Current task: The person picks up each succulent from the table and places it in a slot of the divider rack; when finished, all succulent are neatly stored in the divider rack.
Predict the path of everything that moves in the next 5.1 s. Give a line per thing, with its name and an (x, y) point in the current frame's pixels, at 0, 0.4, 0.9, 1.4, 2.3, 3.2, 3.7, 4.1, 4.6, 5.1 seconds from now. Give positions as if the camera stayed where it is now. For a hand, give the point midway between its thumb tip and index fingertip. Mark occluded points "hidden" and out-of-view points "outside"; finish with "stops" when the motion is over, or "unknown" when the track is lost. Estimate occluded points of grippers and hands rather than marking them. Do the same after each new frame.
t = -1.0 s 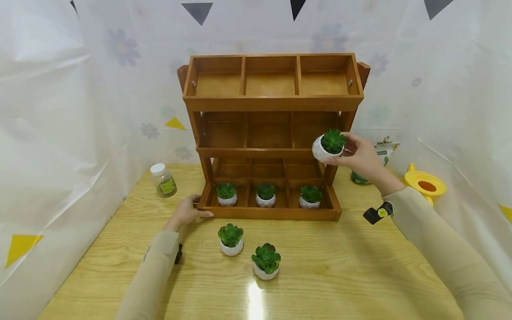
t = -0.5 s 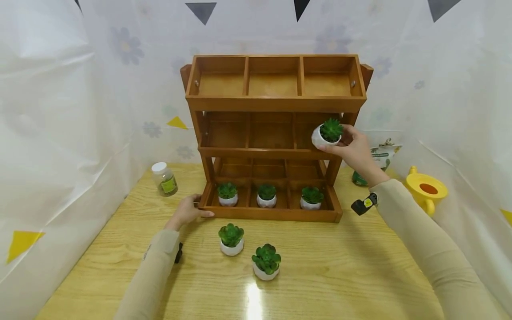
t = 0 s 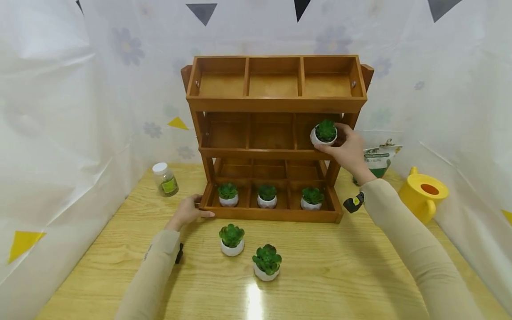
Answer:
right hand: (328, 135) (327, 134) (326, 136) (323, 138) (325, 137) (330, 140) (324, 168) (290, 241) (278, 256) (269, 259)

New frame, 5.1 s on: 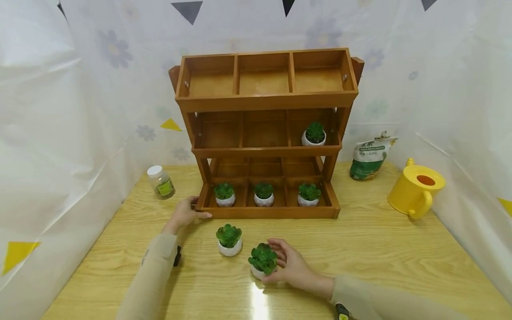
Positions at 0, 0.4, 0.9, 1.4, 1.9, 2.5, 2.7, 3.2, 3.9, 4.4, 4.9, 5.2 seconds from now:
large rosette succulent in white pot: (262, 261) (260, 262) (261, 261) (265, 256) (268, 239) (269, 225) (271, 218) (277, 185) (277, 155) (271, 141) (268, 140) (267, 137)
right hand: (266, 258) (261, 258) (261, 259) (265, 255) (268, 240) (271, 228) (272, 220) (277, 187) (278, 155) (272, 139) (270, 138) (269, 134)

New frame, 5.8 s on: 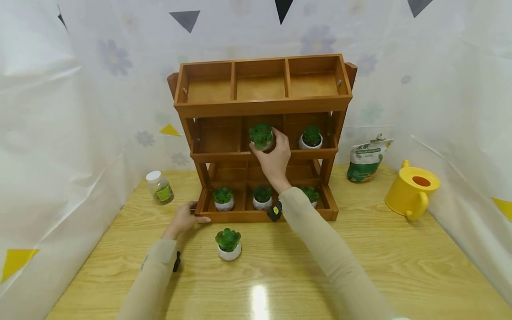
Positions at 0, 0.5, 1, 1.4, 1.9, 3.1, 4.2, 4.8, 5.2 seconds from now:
right hand: (263, 135) (261, 136) (261, 137) (262, 140) (264, 141) (263, 139) (244, 200) (231, 237) (230, 244)

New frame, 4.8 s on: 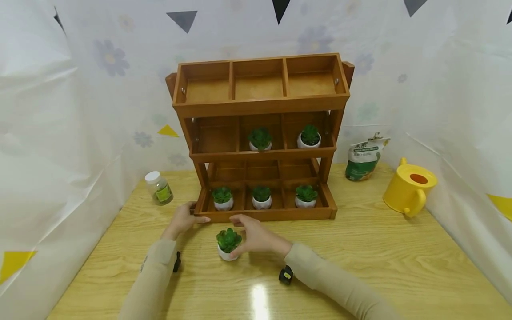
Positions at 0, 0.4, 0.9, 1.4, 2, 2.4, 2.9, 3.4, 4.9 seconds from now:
light green succulent in white pot: (229, 244) (228, 243) (228, 244) (229, 244) (228, 243) (226, 236) (225, 214) (212, 198) (216, 143)
right hand: (230, 236) (230, 243) (231, 246) (230, 246) (229, 245) (226, 238) (226, 217) (212, 201) (217, 142)

